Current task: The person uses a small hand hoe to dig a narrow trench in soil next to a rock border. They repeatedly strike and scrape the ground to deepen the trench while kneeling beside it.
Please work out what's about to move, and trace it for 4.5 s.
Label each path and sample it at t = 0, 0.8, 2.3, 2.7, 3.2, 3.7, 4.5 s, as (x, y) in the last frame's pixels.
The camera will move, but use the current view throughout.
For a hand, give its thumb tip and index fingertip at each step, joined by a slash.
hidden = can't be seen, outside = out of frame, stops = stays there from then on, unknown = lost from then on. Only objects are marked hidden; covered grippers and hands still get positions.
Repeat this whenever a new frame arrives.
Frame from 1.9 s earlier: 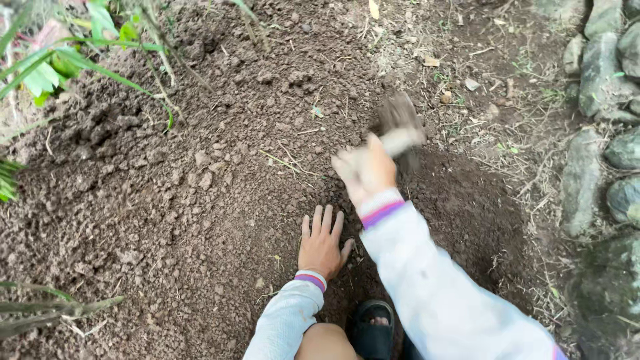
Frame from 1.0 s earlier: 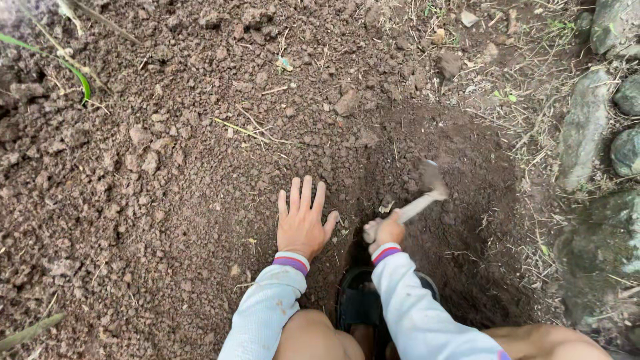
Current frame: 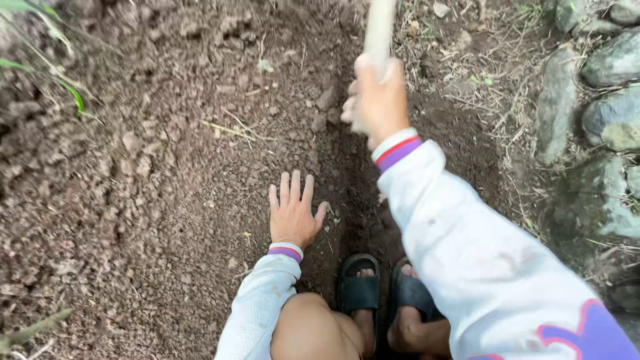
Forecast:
small hand hoe with wooden handle: (379, 35) (364, 229) (361, 245) (362, 242) (363, 238) (423, 110) (380, 250)
right hand: (369, 67)/(372, 79) (357, 221)/(341, 233) (353, 234)/(335, 246) (353, 226)/(336, 239) (363, 225)/(351, 231) (419, 156)/(430, 160) (384, 240)/(391, 221)

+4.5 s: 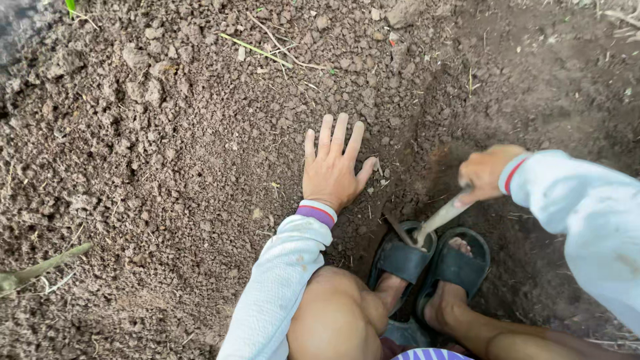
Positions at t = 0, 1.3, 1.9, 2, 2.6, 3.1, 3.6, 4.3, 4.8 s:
small hand hoe with wooden handle: (439, 218) (494, 147) (467, 130) (479, 135) (504, 98) (513, 84) (526, 77) (509, 111) (519, 119)
right hand: (448, 210)/(462, 185) (512, 153)/(534, 150) (504, 137)/(513, 138) (501, 142)/(515, 146) (507, 122)/(516, 123) (513, 112)/(518, 128) (528, 107)/(512, 130) (505, 125)/(497, 151) (507, 131)/(485, 150)

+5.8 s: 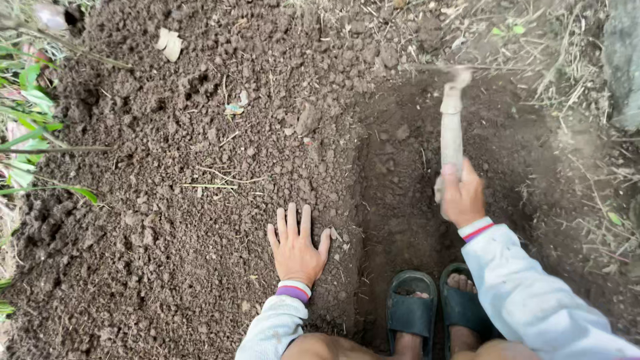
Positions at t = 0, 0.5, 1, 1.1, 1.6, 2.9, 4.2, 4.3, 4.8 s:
small hand hoe with wooden handle: (451, 130) (441, 133) (430, 142) (426, 167) (449, 163) (487, 167) (481, 177) (487, 161) (490, 169)
right hand: (436, 147)/(436, 158) (429, 155)/(430, 173) (432, 165)/(427, 179) (424, 178)/(424, 200) (443, 173)/(439, 191) (479, 177)/(468, 198) (474, 187)/(469, 203) (471, 187)/(474, 197) (470, 191)/(488, 199)

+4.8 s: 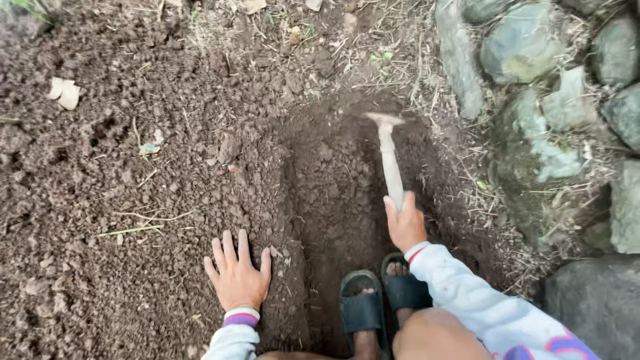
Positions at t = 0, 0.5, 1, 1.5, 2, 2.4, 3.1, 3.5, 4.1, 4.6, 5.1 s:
small hand hoe with wooden handle: (391, 168) (402, 189) (399, 187) (393, 189) (406, 160) (404, 145) (388, 168) (385, 162) (374, 166) (363, 174) (370, 185)
right hand: (380, 189)/(396, 193) (387, 197)/(392, 211) (384, 205)/(392, 214) (377, 207)/(388, 212) (389, 180)/(393, 188) (391, 165)/(395, 174) (390, 181)/(388, 197) (387, 178)/(382, 192) (385, 172)/(381, 192) (366, 181)/(366, 203) (374, 193)/(371, 217)

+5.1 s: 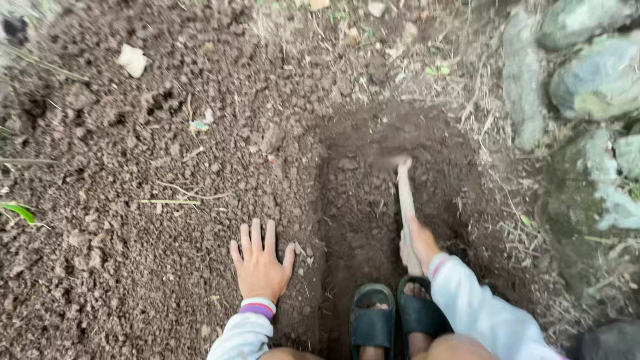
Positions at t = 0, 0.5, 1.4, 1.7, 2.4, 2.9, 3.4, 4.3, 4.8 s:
small hand hoe with wooden handle: (406, 200) (360, 216) (360, 216) (360, 216) (398, 145) (420, 230) (369, 243) (290, 215) (279, 138)
left hand: (295, 242)/(270, 216) (291, 244)/(268, 220) (295, 238)/(273, 210) (295, 240)/(272, 212) (269, 231)/(252, 207) (276, 300)/(249, 271) (279, 299)/(254, 270) (272, 305)/(242, 272) (271, 302)/(240, 272)
right hand: (407, 208)/(400, 232) (393, 199)/(394, 186) outside (374, 237)/(389, 213) (413, 175)/(423, 161) (411, 217)/(397, 230) (357, 228)/(344, 243) (264, 196)/(261, 207) (271, 162)/(274, 168)

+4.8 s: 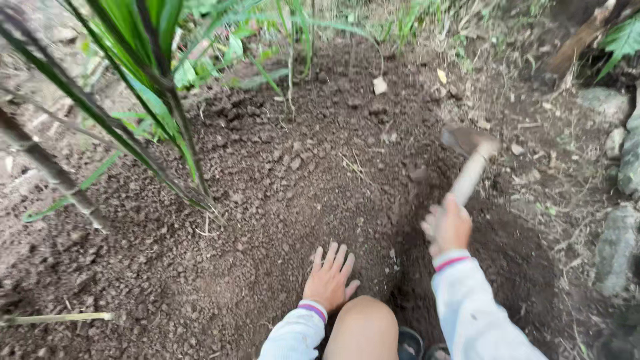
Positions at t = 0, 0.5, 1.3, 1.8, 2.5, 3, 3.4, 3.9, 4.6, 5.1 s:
small hand hoe with wooden handle: (468, 177) (482, 280) (478, 274) (462, 265) (423, 287) (430, 280) (387, 138) (475, 320) (409, 299) (415, 179)
left hand: (365, 279)/(356, 244) (361, 284)/(355, 253) (360, 286)/(353, 256) (359, 287)/(353, 257) (359, 287)/(354, 257) (363, 281)/(356, 250) (365, 278)/(358, 246) (361, 287)/(355, 257) stops
right hand: (451, 186)/(440, 192) (476, 273)/(460, 280) (464, 267)/(451, 281) (460, 270)/(449, 280) (419, 278)/(404, 286) (431, 271)/(422, 274) (376, 179)/(373, 186) (469, 307)/(450, 314) (413, 283)/(398, 287) (418, 204)/(408, 211)

